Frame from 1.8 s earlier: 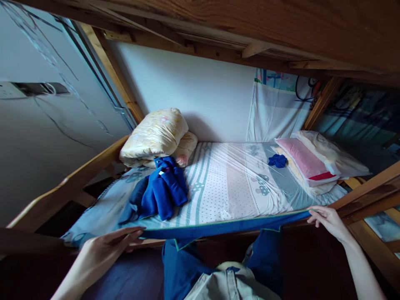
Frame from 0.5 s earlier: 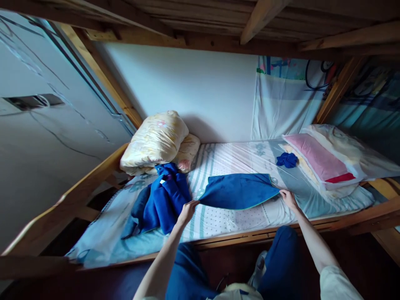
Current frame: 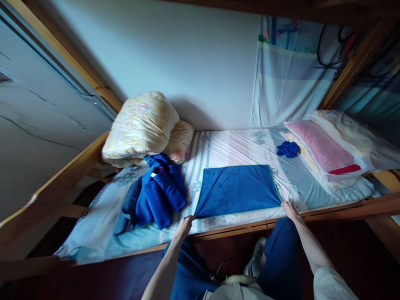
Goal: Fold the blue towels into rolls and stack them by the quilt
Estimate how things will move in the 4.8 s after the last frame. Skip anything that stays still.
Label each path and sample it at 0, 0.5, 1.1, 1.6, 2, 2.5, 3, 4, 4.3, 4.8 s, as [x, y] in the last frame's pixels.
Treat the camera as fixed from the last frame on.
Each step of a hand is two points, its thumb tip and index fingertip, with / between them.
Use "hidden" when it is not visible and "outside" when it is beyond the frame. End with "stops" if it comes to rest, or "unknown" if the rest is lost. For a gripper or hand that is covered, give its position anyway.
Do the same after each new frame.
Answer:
blue towel with green trim: [238, 190] [237, 192] [230, 180] stops
left hand: [189, 222]/[199, 218] [199, 216]/[201, 216] [219, 208]/[217, 199] [219, 207]/[217, 198] [219, 207]/[217, 198] [219, 206]/[217, 198] [219, 207]/[217, 198] [235, 199]/[236, 191] [205, 204]/[209, 198] [239, 194]/[240, 187]
right hand: [284, 206]/[281, 208] [283, 209]/[278, 208] [223, 198]/[221, 191] [235, 199]/[233, 191] [257, 196]/[257, 188] [264, 190]/[266, 184] [245, 196]/[247, 188] stops

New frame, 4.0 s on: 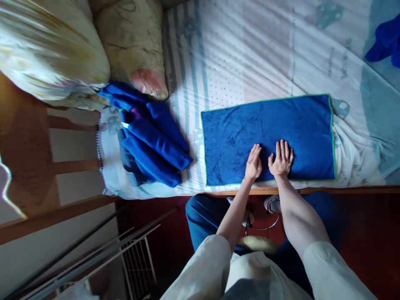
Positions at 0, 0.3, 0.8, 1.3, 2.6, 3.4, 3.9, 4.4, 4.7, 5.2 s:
left hand: [258, 157]/[260, 144] [217, 160]/[221, 151] [263, 151]/[266, 138] [232, 132]/[226, 120] [244, 158]/[243, 145] stops
right hand: [273, 154]/[276, 142] [273, 155]/[277, 141] [273, 155]/[277, 142] [273, 156]/[276, 142] [275, 155]/[278, 141] [297, 128]/[304, 117] [239, 141]/[236, 131] [314, 110]/[319, 96] [294, 105]/[296, 95] unknown

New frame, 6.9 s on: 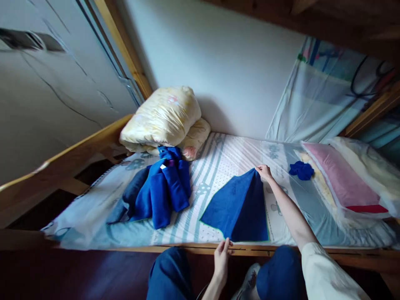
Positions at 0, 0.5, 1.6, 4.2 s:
blue towel with green trim: [241, 205] [232, 207] [234, 283] [235, 213]
left hand: [229, 237]/[230, 242] [175, 201]/[178, 195] [188, 237]/[186, 224] [200, 231]/[199, 232]
right hand: [255, 167]/[255, 169] [285, 182]/[283, 177] [292, 248]/[292, 241] [263, 235]/[264, 237]

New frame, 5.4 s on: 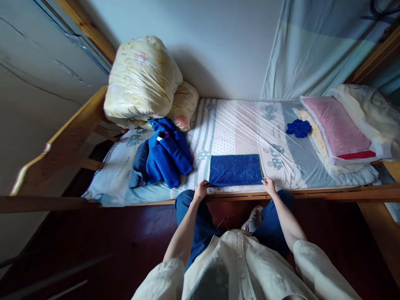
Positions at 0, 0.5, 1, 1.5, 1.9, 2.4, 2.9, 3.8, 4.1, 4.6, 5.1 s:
blue towel with green trim: [235, 170] [235, 173] [235, 173] [236, 172] [235, 173] [236, 178] [236, 176] [236, 178] stops
left hand: [208, 185]/[210, 184] [208, 184]/[208, 185] [208, 184]/[208, 186] [215, 190]/[216, 184] [215, 191]/[219, 183] [212, 196]/[220, 186] [210, 187]/[213, 184] [209, 183]/[209, 181] [213, 191]/[217, 184] [212, 192]/[217, 185] [209, 189]/[214, 183]
right hand: [261, 181]/[260, 179] [261, 180]/[261, 179] [262, 180]/[261, 179] [260, 184]/[257, 178] [259, 185]/[255, 179] [262, 191]/[256, 187] [262, 186]/[257, 183] [263, 183]/[261, 179] [260, 189]/[255, 182] [261, 187]/[257, 183] [263, 186]/[260, 182]

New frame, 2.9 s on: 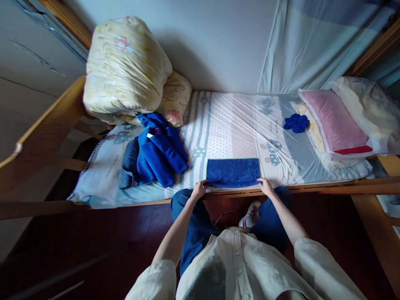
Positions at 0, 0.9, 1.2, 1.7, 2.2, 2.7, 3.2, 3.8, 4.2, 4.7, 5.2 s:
blue towel with green trim: [233, 172] [233, 175] [234, 174] [234, 175] [234, 177] [234, 175] [234, 175] [235, 183] [233, 180] [233, 179] [235, 174]
left hand: [207, 184]/[210, 182] [205, 181]/[206, 178] [210, 189]/[214, 181] [209, 190]/[214, 182] [205, 186]/[211, 180] [206, 177]/[206, 176] [212, 185]/[215, 177] [211, 193]/[216, 183] [209, 181]/[211, 178] [210, 177]/[207, 176] [216, 169]/[212, 168]
right hand: [259, 183]/[255, 179] [261, 179]/[259, 175] [258, 185]/[252, 178] [259, 184]/[254, 179] [261, 182]/[258, 178] [261, 177]/[260, 176] [256, 182]/[252, 174] [259, 186]/[253, 181] [259, 178]/[258, 174] [257, 175]/[259, 173] [251, 174]/[254, 164]

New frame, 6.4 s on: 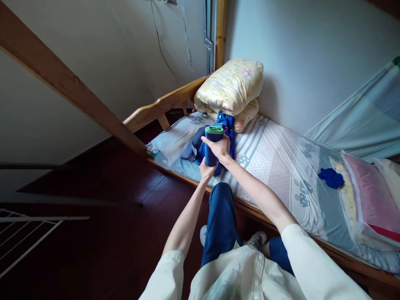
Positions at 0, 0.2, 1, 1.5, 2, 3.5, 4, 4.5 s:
royal blue towel: [331, 178] [331, 178] [331, 178] [331, 178] [331, 178] [307, 227] [316, 222] [316, 248]
left hand: [218, 163]/[212, 158] [211, 159]/[207, 156] [210, 163]/[193, 156] [247, 211]/[251, 208] [272, 200]/[274, 196] [272, 199]/[274, 192] [298, 260]/[303, 243] [301, 268]/[296, 267]
right hand: [200, 135]/[208, 137] [195, 131]/[203, 134] [201, 145]/[213, 136] [285, 221]/[286, 223] [309, 232]/[307, 233] [331, 259]/[326, 270] [310, 257]/[312, 266] [316, 279]/[321, 276]

